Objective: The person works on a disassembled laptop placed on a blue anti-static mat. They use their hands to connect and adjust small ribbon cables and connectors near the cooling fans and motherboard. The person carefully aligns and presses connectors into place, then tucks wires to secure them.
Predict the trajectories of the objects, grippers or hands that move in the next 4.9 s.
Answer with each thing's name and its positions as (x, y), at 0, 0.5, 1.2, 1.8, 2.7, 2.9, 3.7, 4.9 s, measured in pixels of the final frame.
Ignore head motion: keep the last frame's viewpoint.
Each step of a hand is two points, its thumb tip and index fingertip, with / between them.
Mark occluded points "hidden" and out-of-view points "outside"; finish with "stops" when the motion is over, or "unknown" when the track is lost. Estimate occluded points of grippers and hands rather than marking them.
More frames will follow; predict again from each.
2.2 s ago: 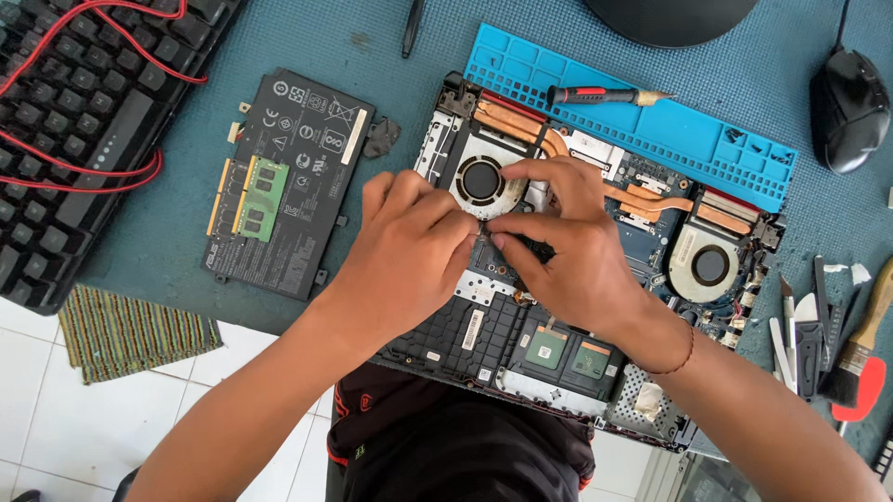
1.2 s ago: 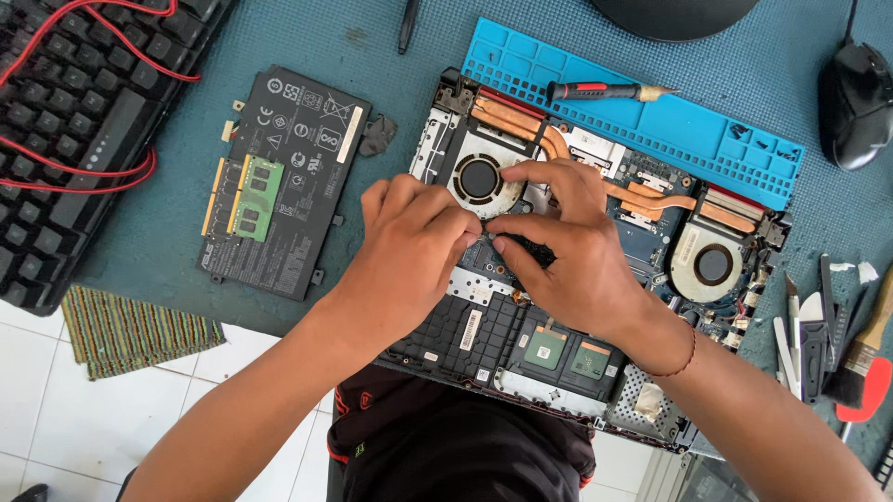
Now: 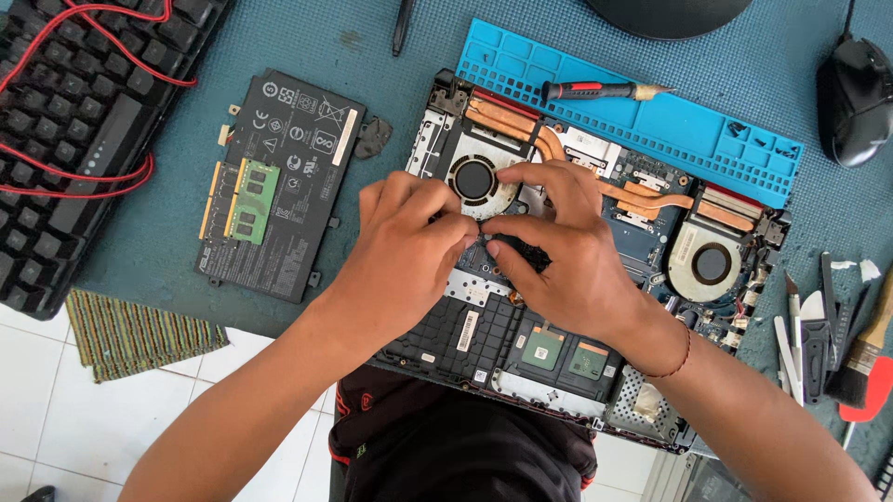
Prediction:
left hand: (468, 235)/(465, 241) (448, 239)/(458, 240) (453, 233)/(457, 245) (466, 233)/(463, 240) (465, 237)/(465, 237) (463, 244)/(460, 242) (457, 249)/(474, 246) (470, 275)/(461, 250)

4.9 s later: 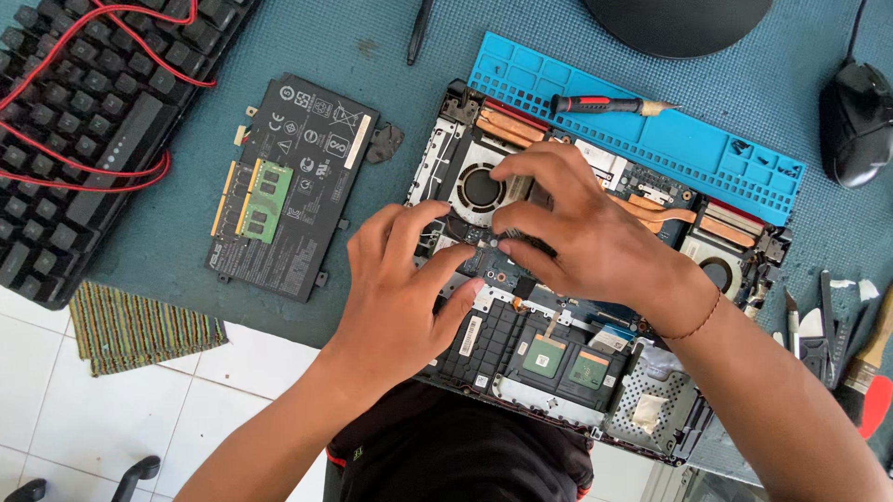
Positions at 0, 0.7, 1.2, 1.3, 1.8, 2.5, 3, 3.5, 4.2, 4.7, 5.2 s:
left hand: (477, 278)/(469, 254) (503, 289)/(480, 250) (509, 285)/(475, 252) (506, 286)/(478, 259) (544, 294)/(516, 262) (688, 425)/(643, 424) (704, 397)/(707, 371) (706, 402)/(716, 371) (707, 376)/(720, 358) (705, 382)/(723, 365) (700, 376)/(730, 363)
right hand: (497, 239)/(503, 231) (575, 235)/(572, 209) (723, 286)/(733, 271) (746, 284)/(751, 273) (841, 288)/(839, 290) (735, 396)/(755, 381) (728, 382)/(741, 381) (731, 389)/(744, 370) (746, 394)/(746, 384) (749, 392)/(749, 384) (748, 401)/(747, 379)

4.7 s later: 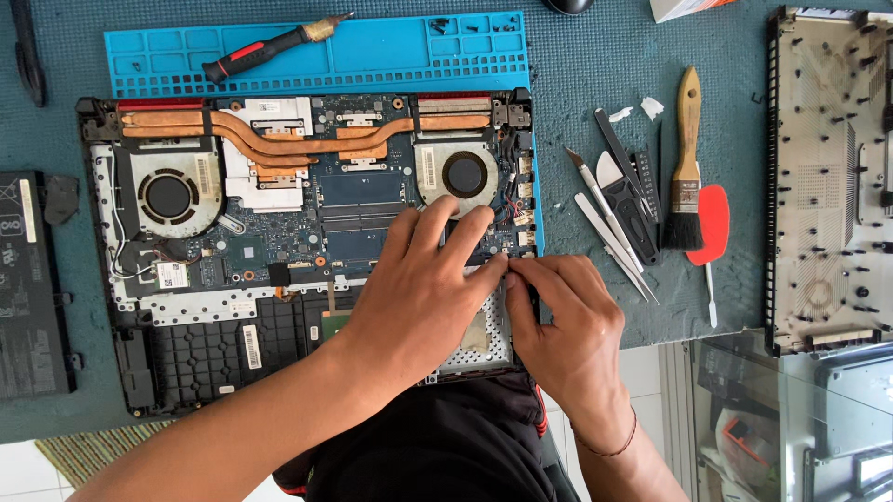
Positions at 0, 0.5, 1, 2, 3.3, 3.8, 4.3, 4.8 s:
left hand: (482, 279)/(493, 254) (475, 276)/(497, 249) (479, 278)/(493, 252) (498, 251)/(488, 246) (505, 246)/(495, 251) (489, 266)/(492, 246) (455, 302)/(444, 281) (465, 307)/(447, 281)
right hand: (516, 270)/(510, 262) (525, 278)/(513, 258) (523, 277)/(509, 253) (516, 245)/(507, 238) (519, 250)/(516, 245) (516, 236)/(526, 245) (511, 248)/(531, 253) (504, 225)/(500, 209)

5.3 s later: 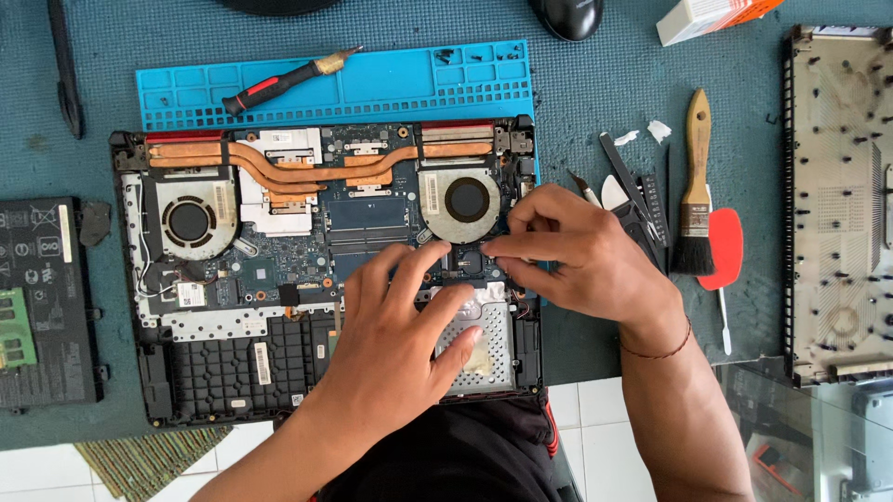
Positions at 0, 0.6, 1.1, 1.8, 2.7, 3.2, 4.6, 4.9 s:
thin black cable with connector: (491, 244) (503, 238) (492, 238) (506, 234) (507, 237) (498, 232) (486, 236) (486, 237)
left hand: (474, 329)/(463, 297) (463, 254)/(462, 241) (459, 256)/(469, 251) (465, 260)/(484, 245) (471, 249)/(480, 249) (466, 234)/(467, 243) (480, 272)/(478, 253) (482, 271)/(478, 254)
right hand: (497, 257)/(486, 248) (523, 233)/(519, 237) (500, 240)/(495, 239) (521, 229)/(516, 231) (511, 239)/(513, 243) (504, 228)/(508, 238) (497, 222)/(508, 247) (504, 221)/(497, 241)

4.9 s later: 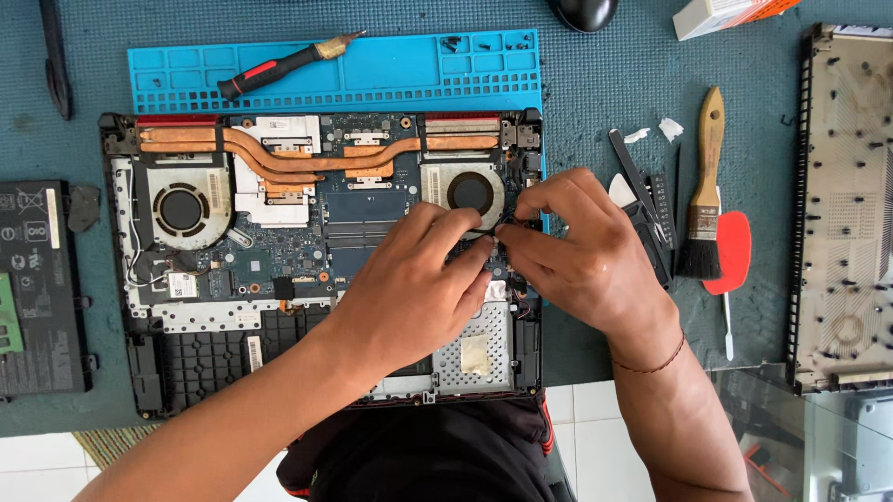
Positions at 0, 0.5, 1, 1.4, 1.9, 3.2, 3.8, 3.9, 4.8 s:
thin black cable with connector: (491, 233) (495, 232) (496, 232) (497, 231) (495, 229) (497, 228) (502, 227) (502, 228) (519, 231)
left hand: (486, 268)/(482, 250) (488, 270)/(491, 243) (495, 273)/(491, 239) (494, 268)/(483, 242) (498, 272)/(491, 240) (486, 261)/(479, 249) (487, 254)/(482, 243) (485, 249)/(475, 253) (509, 245)/(506, 228)
right hand: (511, 217)/(503, 238) (505, 218)/(516, 246) (515, 237)/(521, 241) (501, 242)/(510, 237) (496, 240)/(505, 232) (507, 233)/(500, 239) (572, 200)/(561, 197) (569, 213)/(554, 208) (523, 240)/(523, 227)

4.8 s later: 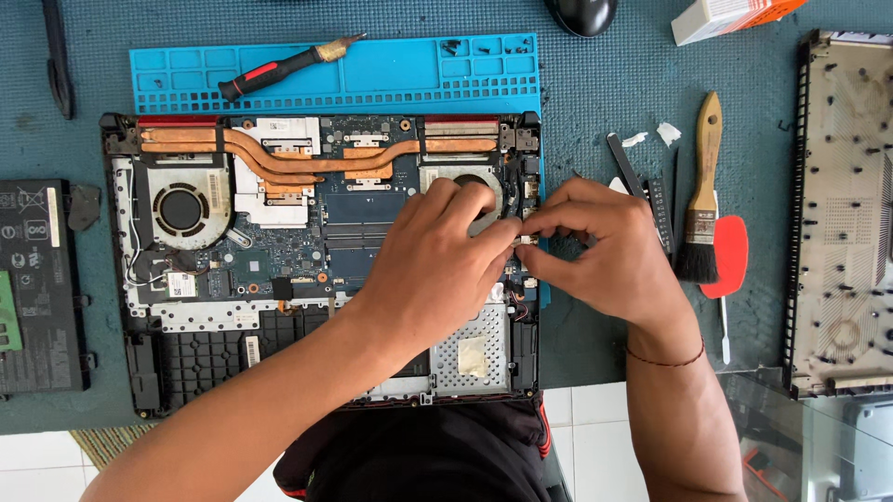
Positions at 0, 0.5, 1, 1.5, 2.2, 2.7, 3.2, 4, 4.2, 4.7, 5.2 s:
left hand: (506, 249)/(503, 231) (503, 242)/(492, 230) (498, 236)/(493, 228) (502, 239)/(494, 240) (498, 237)/(494, 226) (499, 232)/(498, 221) (498, 234)/(504, 219) (503, 236)/(502, 232) (503, 236)/(503, 229) (498, 266)/(489, 251) (465, 282)/(460, 232)

